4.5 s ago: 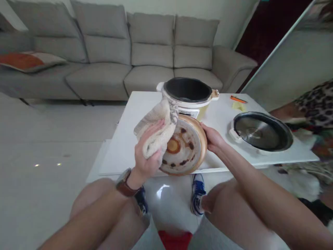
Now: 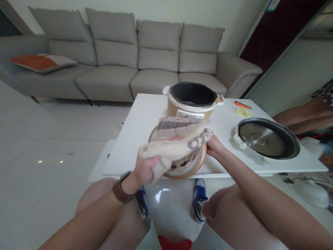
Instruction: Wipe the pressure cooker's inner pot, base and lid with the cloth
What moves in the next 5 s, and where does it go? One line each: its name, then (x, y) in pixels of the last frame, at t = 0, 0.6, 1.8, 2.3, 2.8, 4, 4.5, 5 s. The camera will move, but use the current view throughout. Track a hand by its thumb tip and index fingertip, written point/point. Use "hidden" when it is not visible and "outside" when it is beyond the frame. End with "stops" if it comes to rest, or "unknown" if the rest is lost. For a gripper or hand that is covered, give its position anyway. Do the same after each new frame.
gold inner pot: (180, 151) (176, 149) (177, 137) (179, 138) (181, 140) (163, 134) stops
beige and grey patterned cloth: (174, 144) (112, 123) (117, 118) (194, 124) (251, 138) (191, 124) (188, 126) (186, 129)
left hand: (159, 156)/(179, 141) (89, 113)/(102, 107) (87, 112)/(102, 106) (165, 97)/(189, 96) (178, 112)/(178, 105) (143, 115)/(141, 123) (144, 115)/(143, 124) (149, 116)/(148, 127)
right hand: (196, 129)/(193, 132) (195, 125)/(193, 129) (199, 117)/(198, 116) (247, 153)/(199, 137) (264, 141)/(257, 131) (194, 139)/(189, 122) (190, 139)/(186, 122) (189, 144)/(183, 127)

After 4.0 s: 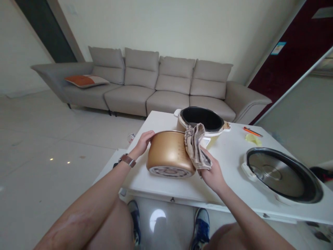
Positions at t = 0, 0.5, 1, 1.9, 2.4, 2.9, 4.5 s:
gold inner pot: (170, 153) (166, 154) (168, 155) (180, 158) (187, 160) hidden (179, 168)
beige and grey patterned cloth: (197, 147) (194, 148) (192, 153) (193, 153) (209, 153) (217, 162) hidden
right hand: (199, 162)/(196, 145) (195, 161)/(192, 145) (194, 167)/(189, 150) (196, 168)/(191, 150) (214, 168)/(210, 149) (223, 179)/(217, 159) unknown

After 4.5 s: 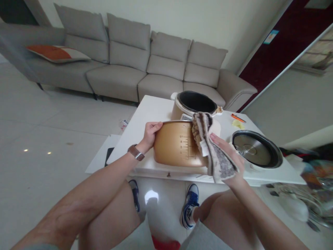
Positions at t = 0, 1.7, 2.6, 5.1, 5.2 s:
gold inner pot: (178, 144) (163, 135) (165, 137) stops
beige and grey patterned cloth: hidden (187, 131) (188, 129) (195, 131) (196, 131)
left hand: (165, 123)/(157, 134) (152, 116)/(145, 127) (157, 118)/(146, 132) (148, 119)/(145, 127) (149, 120)/(145, 128)

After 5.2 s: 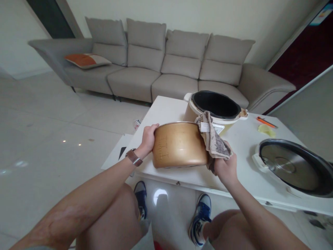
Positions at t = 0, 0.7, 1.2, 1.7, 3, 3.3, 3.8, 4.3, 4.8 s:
gold inner pot: (178, 145) (179, 145) (179, 145) (182, 145) (172, 144) (173, 144) (175, 145) (178, 146) (180, 147)
beige and grey patterned cloth: (213, 140) (210, 139) (205, 141) (210, 139) (200, 143) (204, 142) (201, 142) (206, 146) (209, 142)
left hand: (159, 124)/(154, 133) (161, 125)/(157, 133) (165, 124)/(161, 133) (165, 124)/(159, 134) (160, 121)/(156, 130) (156, 123)/(153, 131) unknown
right hand: (214, 150)/(211, 139) (217, 154)/(212, 135) (213, 155)/(209, 138) (216, 153)/(213, 134) (209, 157)/(204, 140) (212, 158)/(206, 140) (209, 155)/(204, 139) (213, 158)/(210, 143) (217, 155)/(213, 138)

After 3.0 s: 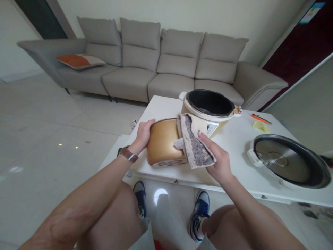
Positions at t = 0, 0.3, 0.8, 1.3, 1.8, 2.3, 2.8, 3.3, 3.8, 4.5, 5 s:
gold inner pot: (168, 142) (169, 143) (171, 143) (173, 144) (176, 145) (170, 148) (177, 145) (175, 146) (175, 146) (172, 148) (178, 147)
beige and grey patterned cloth: (195, 140) (198, 139) (196, 139) (200, 143) (203, 139) (195, 145) (206, 138) (204, 137) (200, 138) (199, 144) (205, 139)
right hand: (204, 154)/(198, 137) (206, 154)/(200, 137) (204, 151)/(198, 136) (207, 154)/(203, 139) (212, 152)/(206, 135) (203, 158)/(199, 144) (213, 152)/(207, 135) (211, 152)/(205, 134) (210, 151)/(204, 135) (206, 155)/(202, 141) (213, 152)/(208, 136)

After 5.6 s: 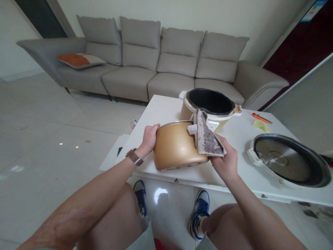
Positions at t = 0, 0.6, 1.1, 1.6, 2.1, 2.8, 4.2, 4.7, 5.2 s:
beige and grey patterned cloth: (208, 135) (209, 135) (204, 139) (206, 137) (209, 136) (201, 142) (209, 138) (205, 139) (209, 138)
right hand: (214, 151)/(209, 134) (214, 151)/(209, 134) (211, 153)/(205, 137) (211, 151)/(207, 136) (214, 151)/(208, 135) (207, 155)/(203, 141) (215, 153)/(209, 138) (215, 155)/(208, 138) (215, 152)/(210, 136)

